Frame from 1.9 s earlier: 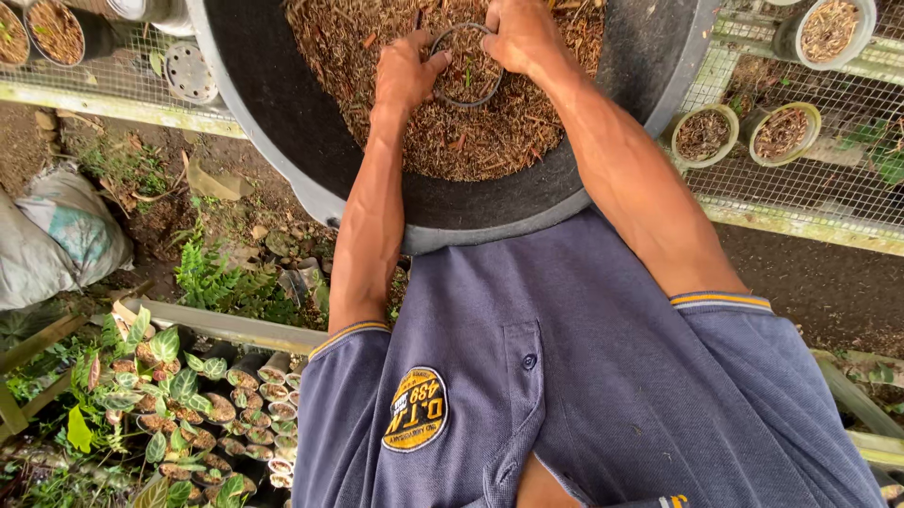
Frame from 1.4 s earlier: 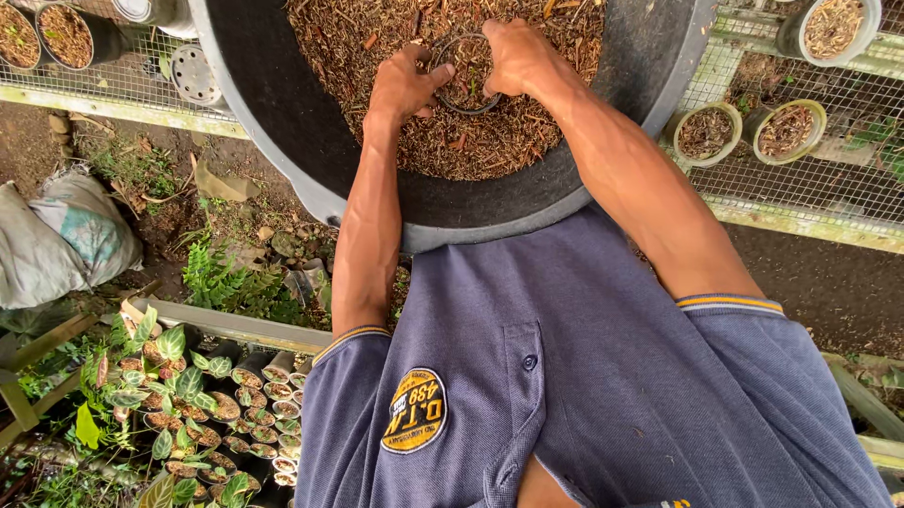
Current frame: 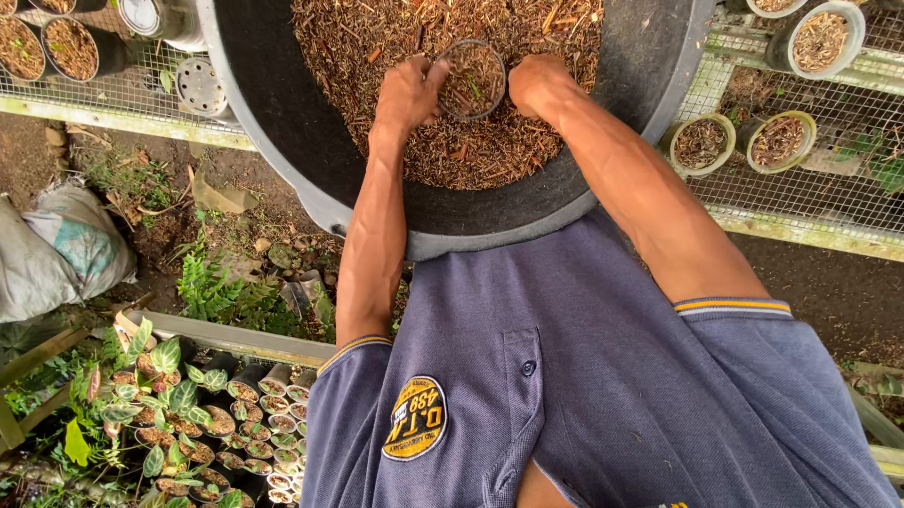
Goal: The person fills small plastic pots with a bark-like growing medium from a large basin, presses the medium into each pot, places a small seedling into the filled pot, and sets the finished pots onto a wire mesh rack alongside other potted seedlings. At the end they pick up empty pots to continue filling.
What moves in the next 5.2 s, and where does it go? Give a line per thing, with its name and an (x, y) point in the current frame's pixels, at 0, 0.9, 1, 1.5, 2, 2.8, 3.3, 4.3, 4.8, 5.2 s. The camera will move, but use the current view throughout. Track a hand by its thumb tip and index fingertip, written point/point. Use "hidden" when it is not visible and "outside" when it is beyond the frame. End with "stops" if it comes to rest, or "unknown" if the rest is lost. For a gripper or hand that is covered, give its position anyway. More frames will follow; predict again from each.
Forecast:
small dark pot with green seedling: (469, 80) (473, 78) (472, 79) (467, 77) (470, 75) (443, 22) (432, 26) (447, 108) (428, 91) (310, 101)
left hand: (440, 66)/(437, 78) (482, 99)/(485, 78) (476, 95)/(481, 77) (464, 84)/(463, 65) (474, 112)/(423, 27) (397, 40)/(406, 41) (389, 52)/(401, 59) (405, 89)/(419, 67) (363, 122)/(369, 81) (274, 144)/(271, 108)
right hand: (540, 104)/(542, 105) (528, 82)/(518, 75) (520, 88)/(510, 81) (484, 96)/(510, 62) (488, 93)/(515, 60) outside outside (508, 88)/(484, 49) (495, 74)/(474, 42) (415, 129)/(419, 72)

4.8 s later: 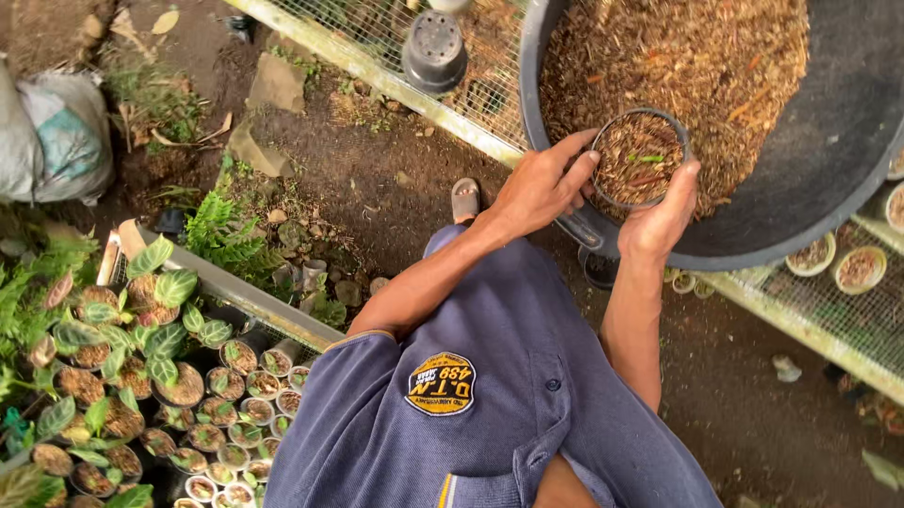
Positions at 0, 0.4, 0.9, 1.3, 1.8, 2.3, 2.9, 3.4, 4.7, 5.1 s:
small dark pot with green seedling: (640, 159) (549, 126) outside outside outside hidden hidden hidden hidden hidden
large gray basin of growing medium: (723, 68) (723, 68) (738, 82) (740, 114) (739, 131) (730, 130) (681, 167) (691, 140) (674, 117) (678, 109)
left hand: (595, 160)/(599, 132) (499, 145)/(504, 116) outside outside outside outside (400, 95)/(396, 78) (532, 229)/(538, 226) (577, 237)/(569, 232) (581, 217)/(572, 210)
right hand: (700, 169)/(672, 139) (620, 182)/(619, 142) (511, 172)/(559, 132) (529, 183)/(571, 160) (530, 203)/(566, 190) (525, 203)/(562, 189) (493, 187)/(535, 169) (585, 275)/(604, 272) (709, 289)/(719, 285) (851, 178)/(876, 178)

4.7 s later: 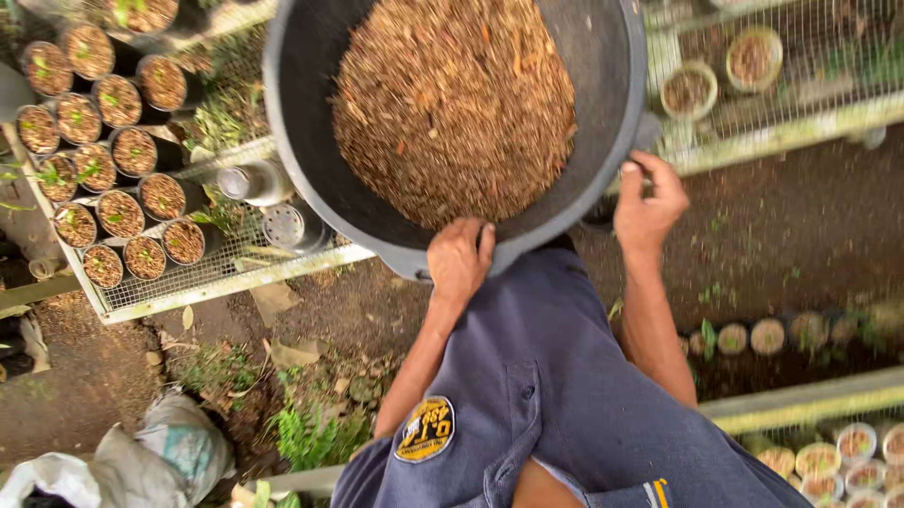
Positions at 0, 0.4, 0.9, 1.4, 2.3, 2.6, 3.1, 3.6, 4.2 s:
black plastic pot: hidden outside hidden hidden (447, 87) (392, 94) (392, 114) (381, 121) (659, 35)
large gray basin of growing medium: (455, 92) (454, 85) (438, 105) (433, 106) (423, 68) stops
left hand: (489, 225)/(483, 226) (475, 211)/(466, 211) (444, 222)/(440, 223) (440, 217)/(435, 216) (460, 87)/(378, 72) (377, 96)/(348, 94) (352, 136)/(354, 118) (381, 123)/(324, 120) (409, 178)/(355, 153)
right hand: (633, 165)/(636, 154) outside unknown

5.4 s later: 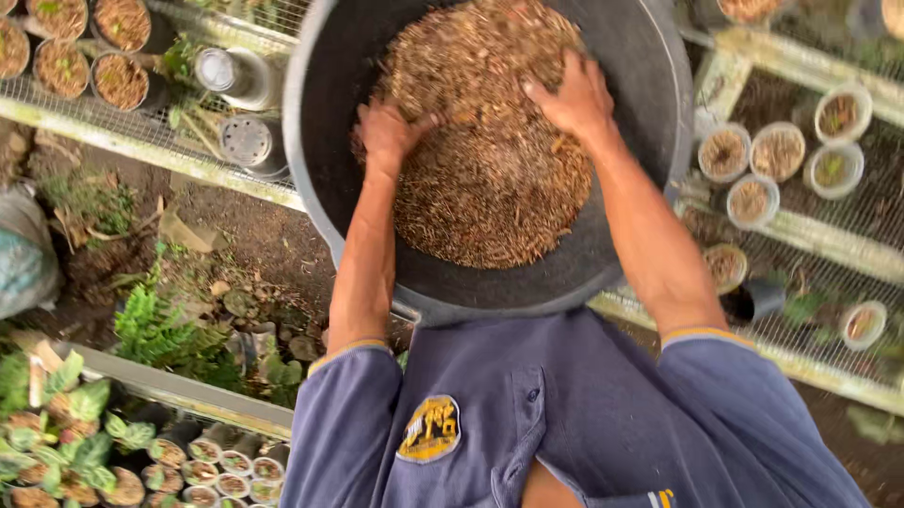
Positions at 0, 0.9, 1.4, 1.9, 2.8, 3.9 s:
left hand: (445, 123)/(394, 96) (501, 144)/(461, 143) (453, 161)/(401, 135) (469, 160)/(448, 163) (432, 183)/(410, 187) (413, 138)/(376, 127)
right hand: (526, 94)/(567, 51) (505, 134)/(544, 122) (519, 146)/(542, 118) (492, 150)/(512, 147) (524, 173)/(558, 156) (520, 142)/(555, 117)

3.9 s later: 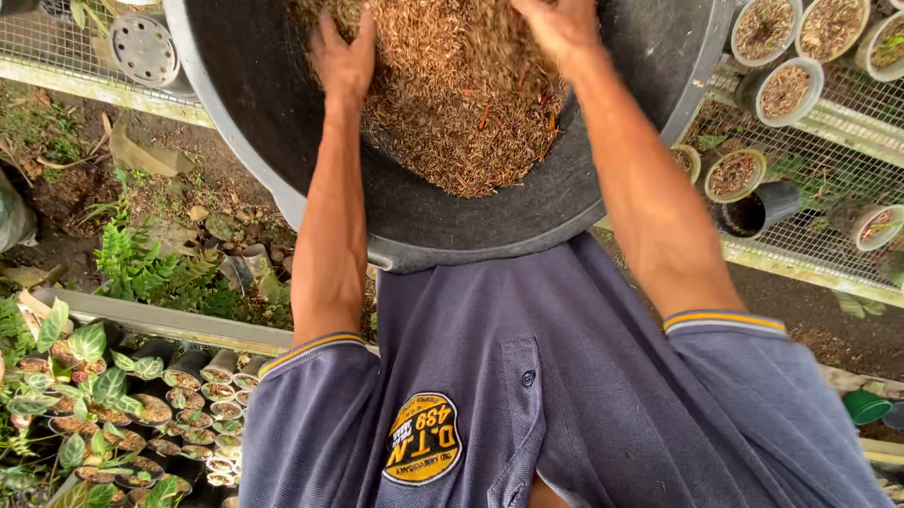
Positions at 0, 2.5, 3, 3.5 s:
left hand: (369, 12)/outside outside outside (408, 59)/(371, 33)
right hand: (507, 9)/outside outside unknown

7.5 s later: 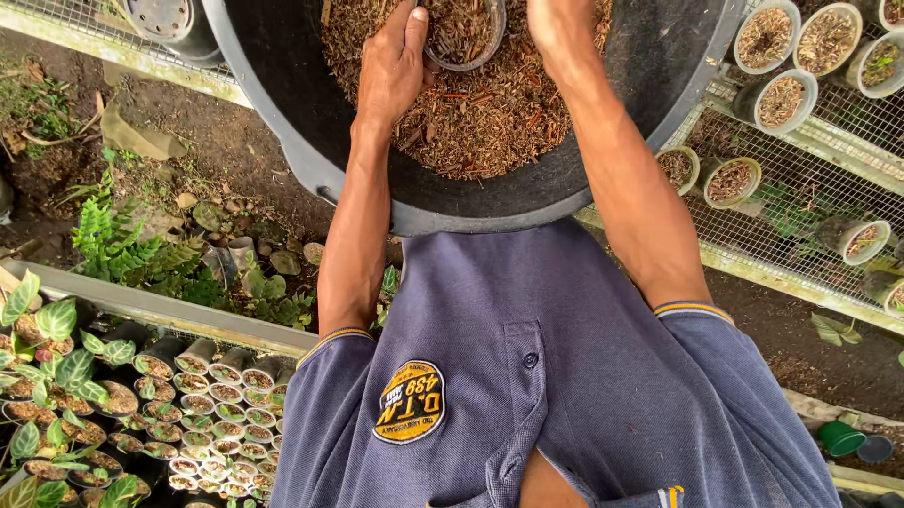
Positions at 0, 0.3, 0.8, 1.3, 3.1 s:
left hand: (421, 19)/outside (420, 20)/outside (426, 17)/outside (424, 13)/outside (413, 18)/(413, 4)
right hand: (501, 20)/outside (505, 74)/(520, 21) (503, 1)/outside unknown

